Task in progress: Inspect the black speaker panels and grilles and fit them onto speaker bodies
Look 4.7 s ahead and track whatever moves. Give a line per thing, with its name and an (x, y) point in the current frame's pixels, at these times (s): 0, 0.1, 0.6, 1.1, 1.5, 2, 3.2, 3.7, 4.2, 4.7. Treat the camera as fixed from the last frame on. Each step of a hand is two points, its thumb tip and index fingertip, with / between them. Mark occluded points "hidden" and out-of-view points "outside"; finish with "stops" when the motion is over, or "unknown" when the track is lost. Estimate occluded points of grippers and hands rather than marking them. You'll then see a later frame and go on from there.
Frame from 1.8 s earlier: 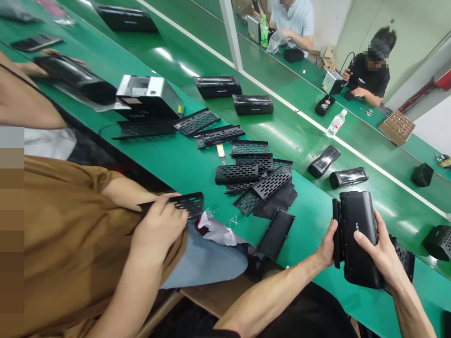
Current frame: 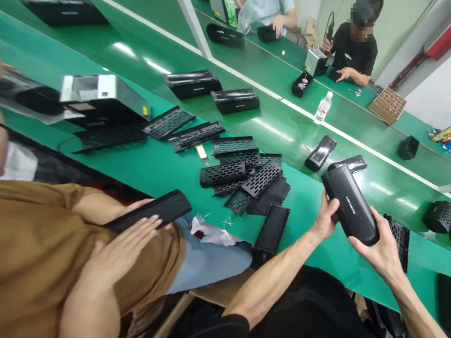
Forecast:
black speaker body: (350, 204) (355, 212) (362, 219) (359, 219) (357, 219) (361, 223) (345, 224) (343, 224) (345, 238) (341, 257)
left hand: (334, 196)/(331, 182) (331, 195)/(328, 173) (329, 210)/(337, 181) (328, 212)/(329, 187) (323, 214)/(322, 191) (326, 222)/(323, 195) (321, 210)/(314, 208) (315, 218)/(322, 226) (338, 235)/(332, 209) (322, 254)/(317, 227)
right hand: (352, 234)/(369, 207) (357, 241)/(371, 212) (373, 247)/(380, 217) (375, 242)/(378, 219) (374, 242)/(379, 213) (373, 244)/(376, 218) (369, 228)/(361, 217) (356, 226)/(352, 220) (346, 268)/(346, 226) (353, 282)/(353, 259)

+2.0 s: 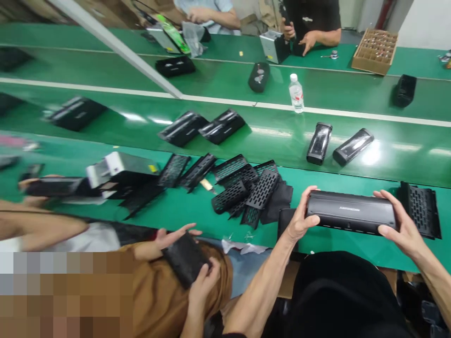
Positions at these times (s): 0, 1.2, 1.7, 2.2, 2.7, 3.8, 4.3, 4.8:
black speaker body: (351, 212) (344, 212) (344, 211) (345, 227) (346, 246) (343, 236) (349, 198) hidden
left hand: (317, 219)/(314, 188) (318, 202)/(315, 200) (319, 209)/(328, 215) (337, 226)/(331, 197) (327, 247)/(322, 219) (323, 237)/(318, 216) (294, 187)/(297, 188) (276, 231)/(275, 234)
right hand: (376, 226)/(378, 194) (374, 206)/(368, 193) (360, 207)/(359, 199) (359, 251)/(353, 208) (369, 263)/(368, 238) (362, 249)/(359, 231) (377, 206)/(365, 200) unknown

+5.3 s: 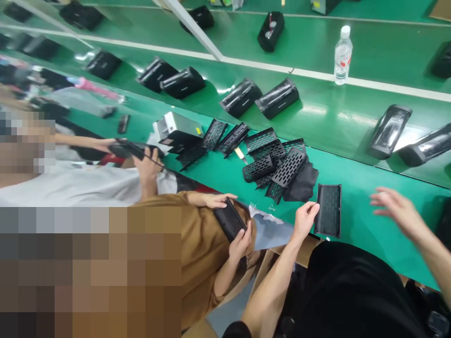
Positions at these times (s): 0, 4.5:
black curved grille panel: (328, 209) (356, 218)
left hand: (320, 205)/(318, 210) (335, 193)/(355, 200)

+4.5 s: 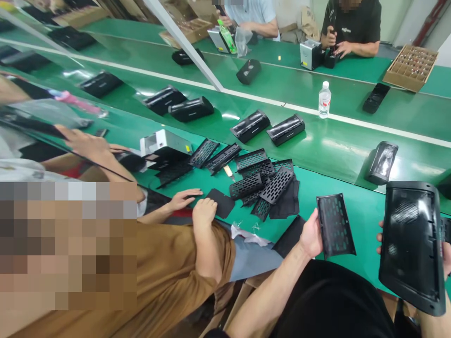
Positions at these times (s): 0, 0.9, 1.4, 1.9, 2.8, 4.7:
black speaker body: (412, 244) (351, 225) (343, 211) (355, 210) (363, 228) (362, 148)
black curved grille panel: (289, 237) (289, 237) (289, 237) (289, 237) (289, 237) (298, 237)
left hand: (319, 206)/(336, 212) (326, 202)/(361, 197) (326, 194)/(352, 193) (330, 192)/(331, 172) (307, 217)/(314, 194) (288, 231)/(290, 228)
right hand: (444, 245)/(393, 224) (350, 214)/(370, 181) (353, 225)/(374, 188) (367, 237)/(386, 210) (368, 252)/(373, 204) (370, 162)/(368, 165)

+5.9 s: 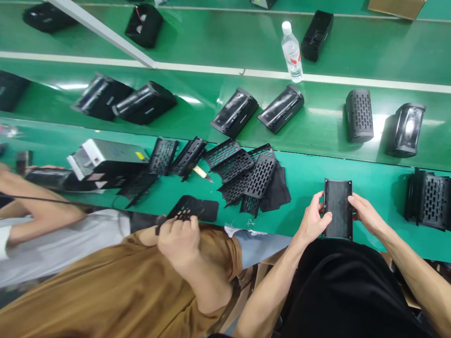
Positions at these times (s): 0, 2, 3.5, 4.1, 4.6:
black curved grille panel: (338, 209) (321, 211) hidden hidden hidden
black speaker body: (406, 130) (421, 200) (328, 193) (352, 218) (347, 209)
left hand: (333, 215)/(328, 192) (295, 193)/(334, 195) (303, 189)/(313, 169) (309, 205)/(309, 162) (314, 211)/(320, 176)
right hand: (346, 197)/(338, 199) outside/(405, 165) (335, 231)/(369, 202) (384, 244)/(402, 194) (366, 224)/(360, 184)

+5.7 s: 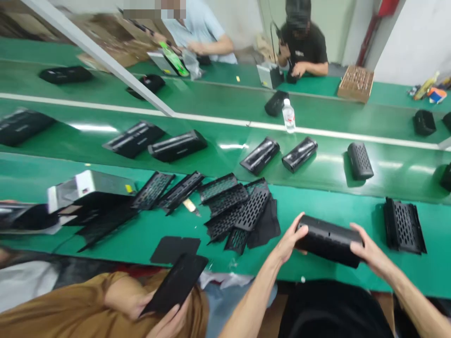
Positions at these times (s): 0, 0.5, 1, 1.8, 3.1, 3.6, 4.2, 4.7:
black speaker body: (329, 240) (333, 185) (334, 177) (336, 166) stops
black curved grille panel: (176, 284) (176, 284) (176, 284) (257, 274) (268, 220) (271, 226) (284, 236) (267, 255)
black speaker body: (300, 154) (300, 154) (300, 154) (300, 154) (316, 155) stops
left hand: (309, 228)/(305, 214) (304, 213)/(303, 211) (272, 252)/(276, 259) (261, 289)/(278, 296) (265, 227)/(297, 221) (276, 225)/(299, 221) (283, 227)/(308, 223) (293, 229)/(317, 231)
right hand: (352, 245)/(348, 228) (346, 193)/(345, 197) unknown

